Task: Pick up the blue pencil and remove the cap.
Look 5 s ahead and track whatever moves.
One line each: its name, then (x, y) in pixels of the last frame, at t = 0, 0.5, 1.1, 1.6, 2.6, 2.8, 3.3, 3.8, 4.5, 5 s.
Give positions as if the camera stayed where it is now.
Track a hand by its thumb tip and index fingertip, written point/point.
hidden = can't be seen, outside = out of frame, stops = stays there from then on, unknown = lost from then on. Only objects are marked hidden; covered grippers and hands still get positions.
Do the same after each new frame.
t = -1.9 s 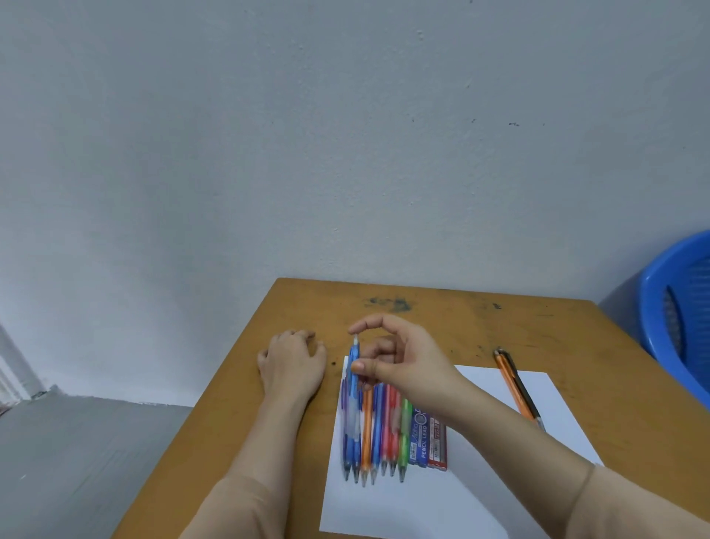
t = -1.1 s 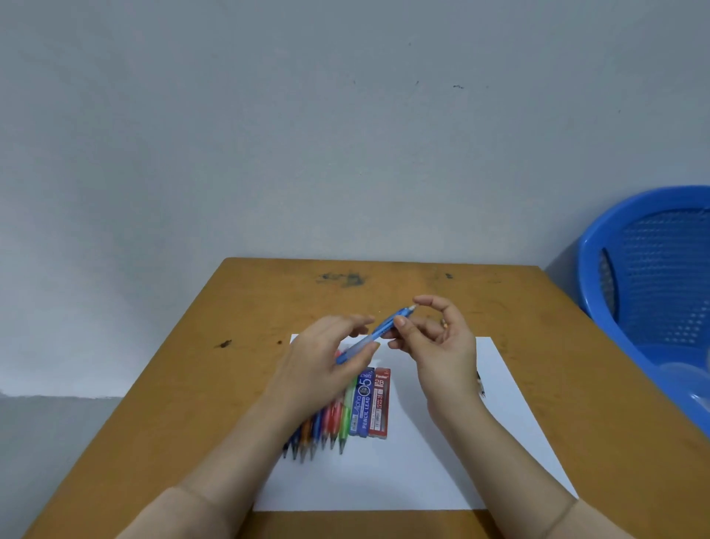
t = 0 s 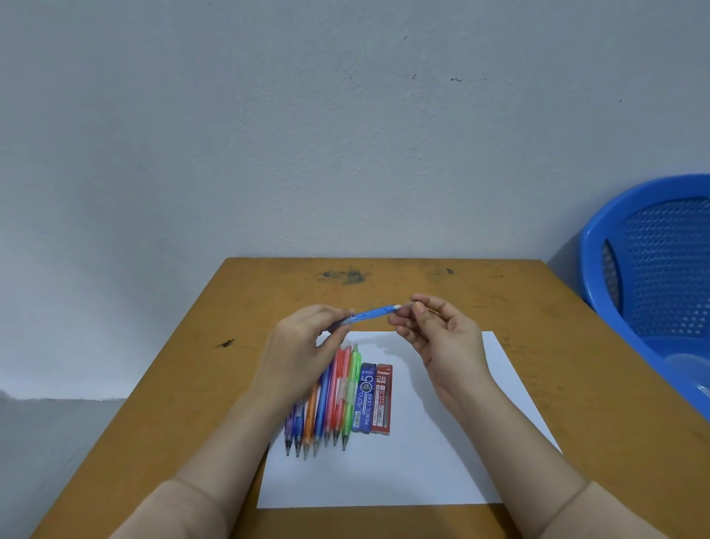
light blue mechanical pencil: (353, 319) (339, 307) (336, 307) (337, 309) (344, 321) (346, 320) (333, 309) (335, 308) (349, 313) (377, 316)
small clear pencil cap: (408, 304) hidden hidden hidden (382, 350) stops
tiny white pencil eraser: (397, 307) (380, 293) (377, 291) (378, 293) (391, 312) (393, 313) (398, 328) (386, 355) stops
left hand: (353, 326)/(353, 308) (335, 318)/(336, 301) (333, 317)/(333, 299) (335, 319)/(335, 301) (343, 326)/(346, 311) (348, 324)/(348, 310) (329, 318)/(332, 300) (330, 319)/(332, 300) (346, 320)/(350, 303) (366, 328)/(364, 313)
right hand: (415, 306)/(409, 298) (397, 320)/(393, 321) (380, 338)/(382, 341) (379, 345)/(380, 343) (394, 313)/(392, 305) (397, 311)/(396, 309) (406, 321)/(400, 325) (390, 340)/(389, 347) (399, 303)/(416, 277) (407, 300)/(420, 286)

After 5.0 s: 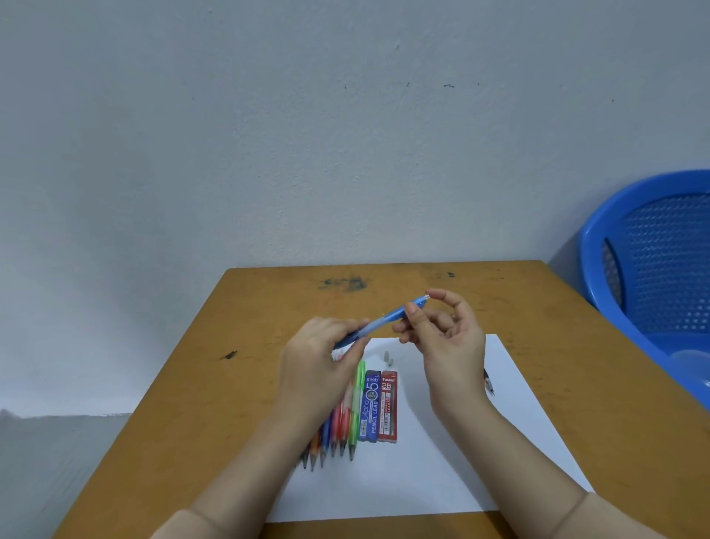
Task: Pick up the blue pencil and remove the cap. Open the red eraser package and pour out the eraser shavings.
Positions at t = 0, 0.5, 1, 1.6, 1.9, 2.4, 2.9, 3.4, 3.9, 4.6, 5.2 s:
light blue mechanical pencil: (379, 323) (417, 362) (409, 389) stops
red pencil lead case: (388, 407) (388, 407) (388, 407) (388, 407) (388, 407) (388, 405) (387, 407) (387, 374) (379, 350) (369, 335) (370, 341)
left hand: (369, 336)/(366, 320) (307, 323)/(296, 308) (293, 331)/(272, 313) (295, 332)/(273, 313) (294, 330)/(274, 314) (294, 329)/(274, 313) (294, 331)/(275, 314) (314, 312)/(304, 291) (382, 342)/(379, 306) (370, 333)/(380, 316) (367, 339)/(379, 329)
right hand: (409, 306)/(422, 291) (422, 317)/(418, 303) (406, 340)/(402, 335) (403, 342)/(396, 336) (396, 352)/(390, 341) (370, 434)/(366, 361) (371, 440)/(368, 373) (373, 405)/(375, 344) (368, 385)/(375, 323) (397, 334)/(394, 306) (402, 335)/(396, 323)

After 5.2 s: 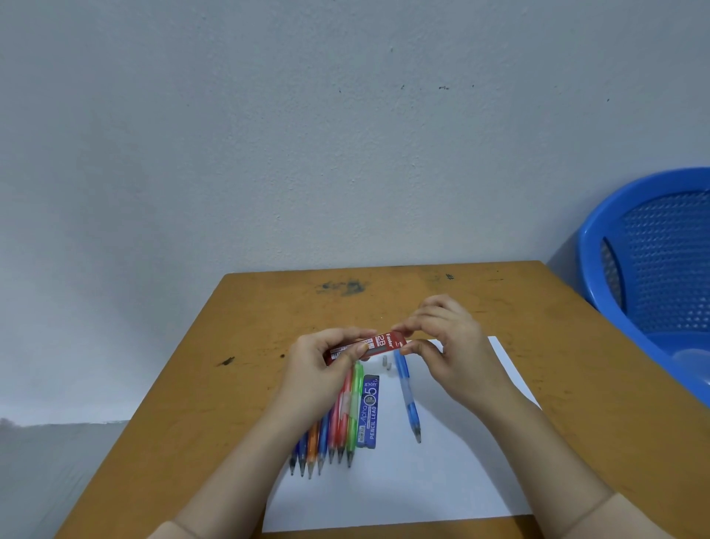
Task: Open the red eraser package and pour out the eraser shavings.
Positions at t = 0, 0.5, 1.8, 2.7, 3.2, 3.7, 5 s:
red pencil lead case: (368, 346) (367, 349) (403, 312) (396, 326) (396, 327) (398, 326) (404, 318)
left hand: (365, 344)/(376, 333) (367, 345)/(378, 335) (368, 336)/(366, 317) (322, 306)/(365, 324) (322, 307)/(364, 324) (319, 306)/(363, 326) (365, 333)/(360, 324)
right hand: (399, 339)/(394, 327) (406, 334)/(395, 329) (404, 315)/(413, 291) (424, 336)/(388, 296) (427, 337)/(386, 299) (428, 339)/(385, 308) (431, 331)/(387, 305)

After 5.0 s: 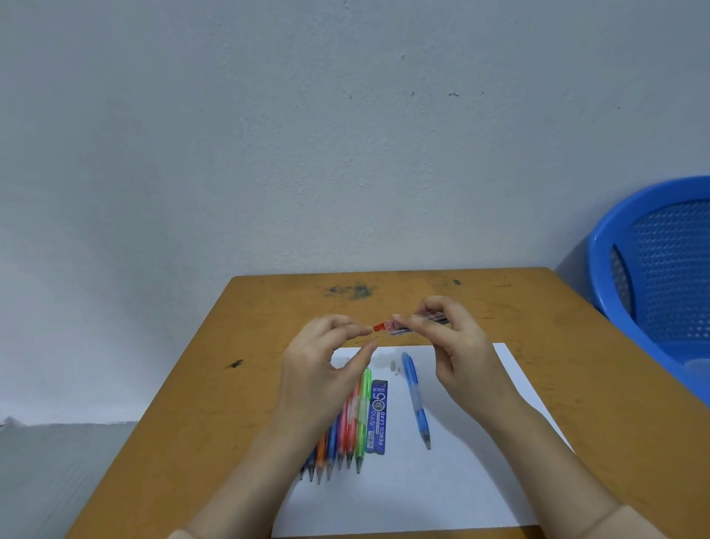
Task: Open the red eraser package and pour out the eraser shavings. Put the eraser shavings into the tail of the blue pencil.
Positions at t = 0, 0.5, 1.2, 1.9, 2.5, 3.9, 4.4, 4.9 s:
light blue mechanical pencil: (417, 400) (417, 400) (417, 400) (417, 400) (417, 400) (417, 400) (417, 400) (431, 394)
red pencil lead case: (413, 323) (418, 321) (437, 306) (435, 308) (434, 323) (395, 418) stops
thin pencil lead: hidden (368, 335) (355, 332) (353, 332) (353, 331) hidden hidden hidden
left hand: (375, 338)/(371, 329) (365, 337)/(365, 331) (355, 337)/(356, 329) stops
right hand: (440, 337)/(397, 310) (444, 332)/(402, 309) (452, 324)/(428, 284) (426, 321)/(433, 275) (427, 321)/(429, 282) (381, 385)/(380, 356) (405, 367)/(406, 339) (419, 379)/(413, 358)

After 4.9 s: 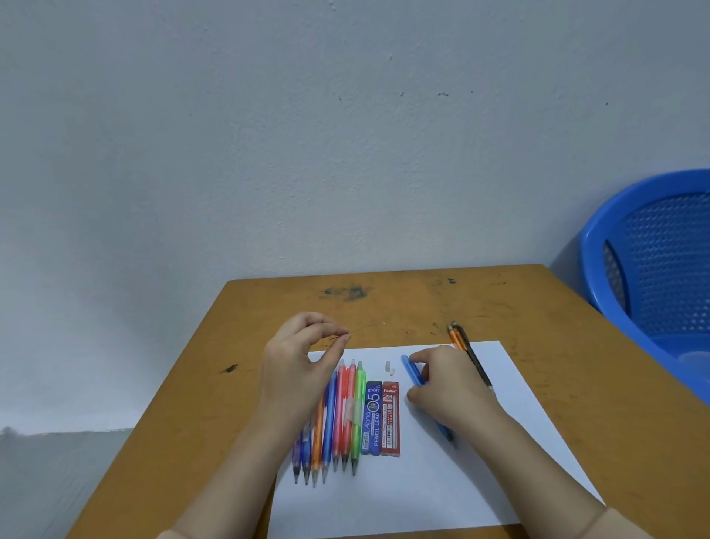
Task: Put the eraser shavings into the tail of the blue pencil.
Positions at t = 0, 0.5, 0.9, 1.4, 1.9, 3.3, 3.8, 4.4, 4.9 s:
light blue mechanical pencil: (425, 395) (428, 364) (432, 326) (443, 334) (442, 334) (431, 341) (429, 342) (442, 336) (408, 337)
left hand: (348, 339)/(346, 330) (344, 338)/(344, 329) (343, 336)/(343, 328) (343, 342)/(342, 331) (344, 343)/(344, 334) (369, 348)/(362, 307) (381, 360)/(365, 299) (380, 357)/(380, 311) (395, 357)/(381, 321)
right hand: (414, 379)/(407, 359) (419, 346)/(404, 323) (412, 322)/(406, 304) (419, 332)/(397, 319) (418, 338)/(392, 323) (402, 335)/(387, 317) (399, 336)/(383, 315) (405, 320)/(398, 294) (412, 318)/(421, 292)

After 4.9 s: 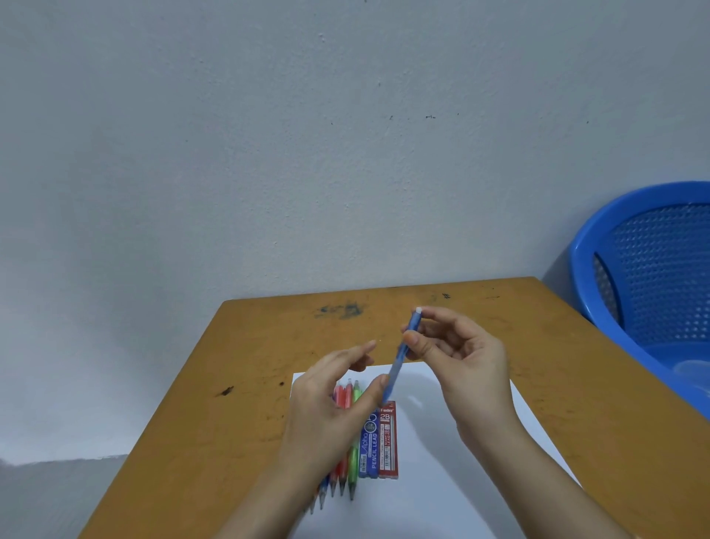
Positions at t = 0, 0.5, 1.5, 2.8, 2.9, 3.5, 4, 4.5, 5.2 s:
light blue mechanical pencil: (399, 359) (372, 362) (349, 351) (358, 356) (358, 355) (356, 354) (347, 350) stops
small clear pencil cap: (384, 385) (384, 385) (384, 385) (384, 385) (384, 385) (384, 385) (384, 385) (384, 385) (398, 349)
tiny white pencil eraser: (389, 392) (389, 392) (388, 390) (409, 331) (409, 331) (403, 334) (391, 326) stops
left hand: (390, 376)/(376, 340) (370, 374)/(371, 357) (347, 362)/(349, 344) (354, 366)/(356, 350) (353, 366)/(356, 349) (350, 364)/(354, 347) (342, 360)/(347, 343) stops
right hand: (405, 337)/(413, 311) (402, 339)/(402, 323) (385, 377)/(389, 379) (412, 335)/(408, 329) (413, 334)/(410, 329) (408, 340)/(402, 333) (397, 355)/(394, 328) (381, 381)/(375, 369) (397, 350)/(394, 341)

